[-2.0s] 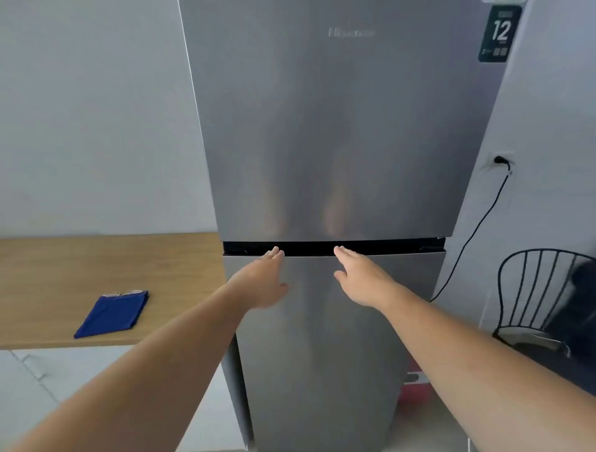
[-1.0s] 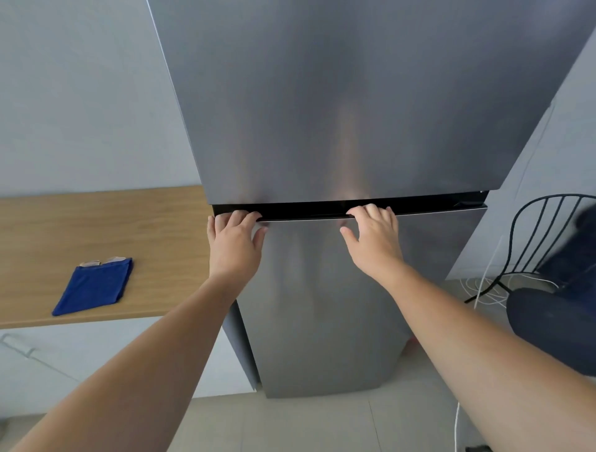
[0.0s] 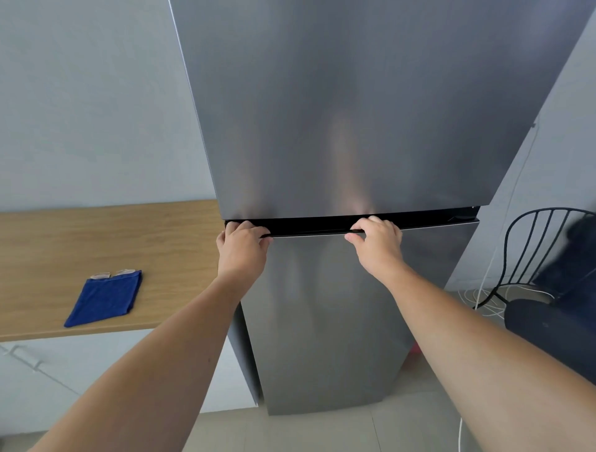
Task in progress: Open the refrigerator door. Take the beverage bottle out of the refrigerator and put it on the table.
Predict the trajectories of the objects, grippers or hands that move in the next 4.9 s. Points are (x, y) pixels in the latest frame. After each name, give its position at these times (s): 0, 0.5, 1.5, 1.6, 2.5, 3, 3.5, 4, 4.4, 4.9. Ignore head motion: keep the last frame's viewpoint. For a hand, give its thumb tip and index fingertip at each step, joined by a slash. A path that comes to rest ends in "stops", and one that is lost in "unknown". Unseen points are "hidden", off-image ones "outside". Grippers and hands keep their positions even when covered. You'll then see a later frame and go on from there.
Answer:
lower refrigerator door: (335, 319) (346, 352) outside outside outside outside (493, 361) stops
left hand: (267, 234)/(269, 233) (302, 270)/(300, 257) (355, 375)/(357, 322) (363, 393)/(367, 335) outside/(501, 451) (349, 361)/(341, 316) (324, 301)/(315, 271) (318, 284)/(309, 263) (311, 285)/(306, 266) (310, 281)/(303, 262)
right hand: (350, 231)/(354, 230) (325, 264)/(321, 259) (404, 363)/(389, 337) (419, 379)/(409, 341) (555, 451)/(548, 364) (482, 375)/(477, 333) (361, 318)/(372, 304) (338, 281)/(343, 273) (330, 280)/(336, 271) (324, 276)/(329, 269)

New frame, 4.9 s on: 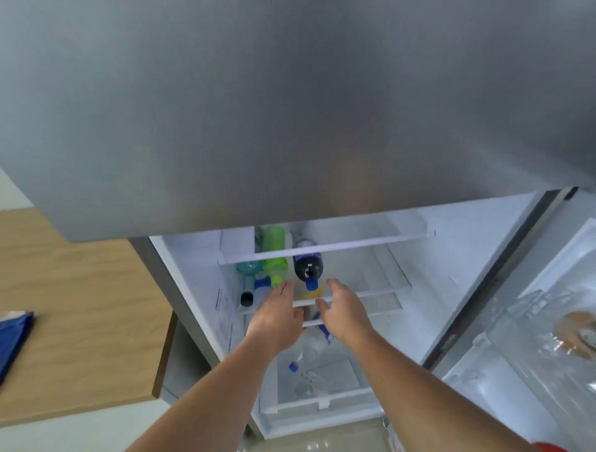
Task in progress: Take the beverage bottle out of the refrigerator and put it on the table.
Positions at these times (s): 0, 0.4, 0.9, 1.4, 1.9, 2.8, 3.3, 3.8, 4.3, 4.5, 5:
green tea bottle: (274, 253) (274, 253) (274, 247) (276, 249) (280, 262) (301, 300) (297, 316) (287, 316) (279, 327) (269, 340) (149, 378)
cola bottle with blue label: (308, 262) (308, 262) (307, 257) (307, 258) (312, 266) (337, 322) (342, 350) (344, 345) (349, 349) (347, 364) (271, 425)
left hand: (299, 308)/(288, 278) (294, 282)/(285, 259) (288, 282)/(284, 260) (293, 281)/(289, 270) (281, 293)/(290, 287) (295, 285)/(298, 284) (302, 292)/(303, 283) (291, 286)/(295, 276) (287, 294)/(289, 280) (284, 308)/(284, 287) (153, 312)/(163, 288)
right hand: (320, 300)/(326, 286) (314, 283)/(321, 277) (305, 289)/(301, 276) (306, 288)/(304, 280) (310, 296)/(312, 291) (331, 279)/(336, 278) (332, 295)/(335, 295) (333, 280)/(331, 280) (334, 276)/(328, 277) (326, 280)/(325, 282) (224, 287)/(232, 297)

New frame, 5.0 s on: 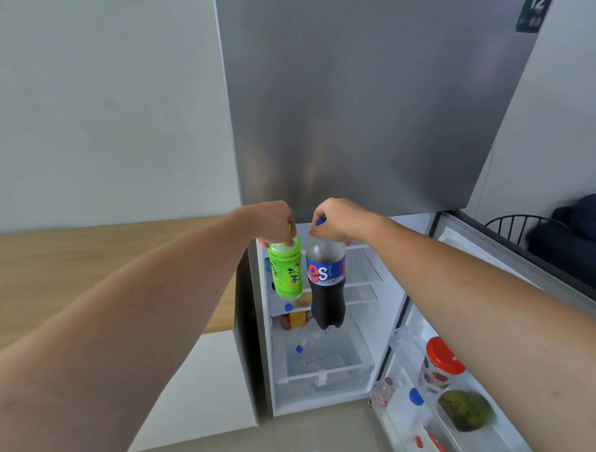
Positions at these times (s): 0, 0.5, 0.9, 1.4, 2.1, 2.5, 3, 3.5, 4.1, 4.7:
green tea bottle: (286, 266) (194, 255) (167, 244) (163, 228) (175, 245) (182, 244) stops
cola bottle with blue label: (326, 274) (247, 259) (215, 250) (203, 231) stops
left hand: (292, 242)/(292, 237) (197, 230)/(197, 223) (166, 220)/(166, 215) (160, 208)/(162, 204) (171, 225)/(176, 223) (177, 222)/(183, 215) (185, 207)/(184, 194) (195, 253)/(195, 232) (248, 314)/(253, 272) (300, 318)/(304, 280)
right hand: (316, 232)/(317, 236) (231, 213)/(233, 216) (193, 204)/(196, 206) (183, 193)/(186, 195) (191, 203)/(194, 202) (188, 204)/(198, 201) (184, 197)/(195, 185) (216, 248)/(224, 222) (293, 301)/(300, 272) (348, 300)/(352, 274)

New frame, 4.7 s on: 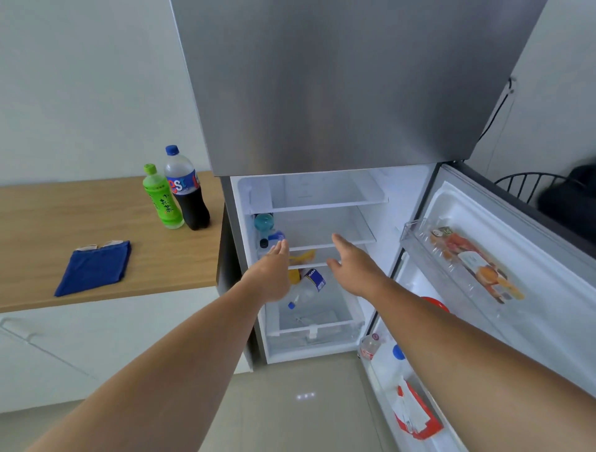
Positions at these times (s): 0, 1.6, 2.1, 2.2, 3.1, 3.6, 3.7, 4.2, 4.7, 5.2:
glass bottle of blue drink with black cap: (264, 222) (266, 222) (273, 221) (276, 220) (305, 242) (315, 250) (317, 246) (293, 255) (192, 249) (166, 226)
left hand: (278, 275)/(283, 236) (277, 269)/(276, 259) (277, 267)/(273, 246) (278, 265)/(273, 242) (286, 247)/(287, 216) (283, 222)/(285, 189) (283, 219)/(286, 186) (252, 221)/(253, 180) (141, 212)/(152, 172) (106, 191)/(120, 154)
right hand: (329, 257)/(335, 231) (265, 241)/(262, 233) (277, 238)/(279, 233) (282, 236)/(282, 232) (316, 216)/(316, 221) (310, 204)/(314, 209) (312, 199)/(318, 204) (276, 199)/(291, 205) (171, 190)/(188, 198) (138, 176)/(152, 183)

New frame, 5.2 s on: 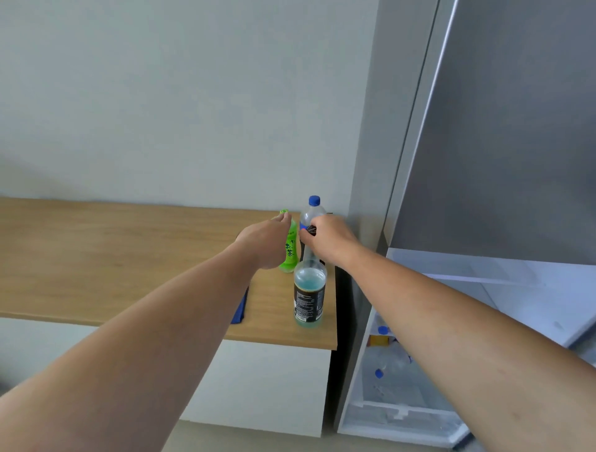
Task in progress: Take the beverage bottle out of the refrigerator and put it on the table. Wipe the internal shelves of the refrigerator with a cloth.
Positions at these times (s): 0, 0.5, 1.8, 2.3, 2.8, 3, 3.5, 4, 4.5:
glass bottle of blue drink with black cap: (310, 283) (298, 265) (296, 259) stops
blue cloth: (239, 308) (239, 308) (218, 303) (224, 302) (287, 325) (348, 353) (459, 344) (470, 335) (455, 321)
left hand: (271, 243)/(286, 207) (264, 232)/(276, 201) (205, 292)/(199, 273) (208, 293)/(215, 283) (272, 307)/(290, 297) (329, 330)/(347, 321) (434, 320)/(447, 313) (447, 309)/(455, 300) (433, 295)/(440, 289)
right hand: (302, 231)/(315, 241) (291, 216)/(300, 225) (228, 290)/(246, 279) (232, 289)/(232, 281) (302, 313)/(301, 298) (368, 340)/(365, 329) (487, 335)/(487, 333) (501, 326)/(500, 324) (485, 312)/(483, 310)

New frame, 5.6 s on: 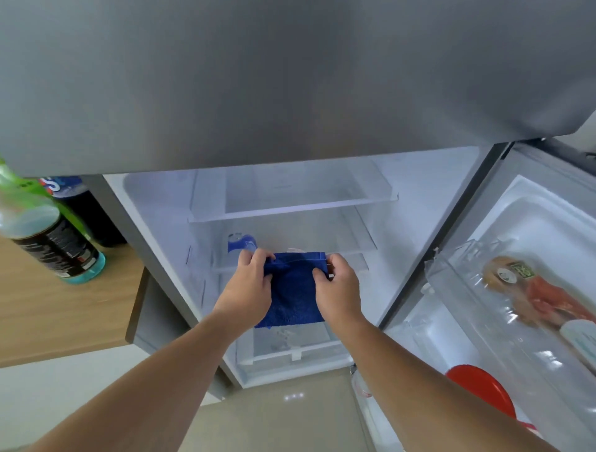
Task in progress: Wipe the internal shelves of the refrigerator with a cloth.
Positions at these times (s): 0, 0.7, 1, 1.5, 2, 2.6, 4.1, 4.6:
blue cloth: (293, 289) (287, 267) (294, 250) (304, 237) (325, 223) (320, 219) (316, 213) (324, 198)
left hand: (262, 271)/(272, 260) (269, 257)/(271, 255) (279, 236)/(274, 234) (283, 224)/(285, 219) (262, 239)/(242, 228) (264, 240)/(260, 224) (266, 240)/(254, 225) (269, 242)/(256, 225)
right hand: (319, 270)/(318, 272) (313, 250)/(312, 250) (320, 232)/(317, 234) (331, 224)/(328, 219) (309, 218)/(325, 207) (309, 209)/(321, 203) (318, 224)/(324, 214) (322, 202)/(326, 204)

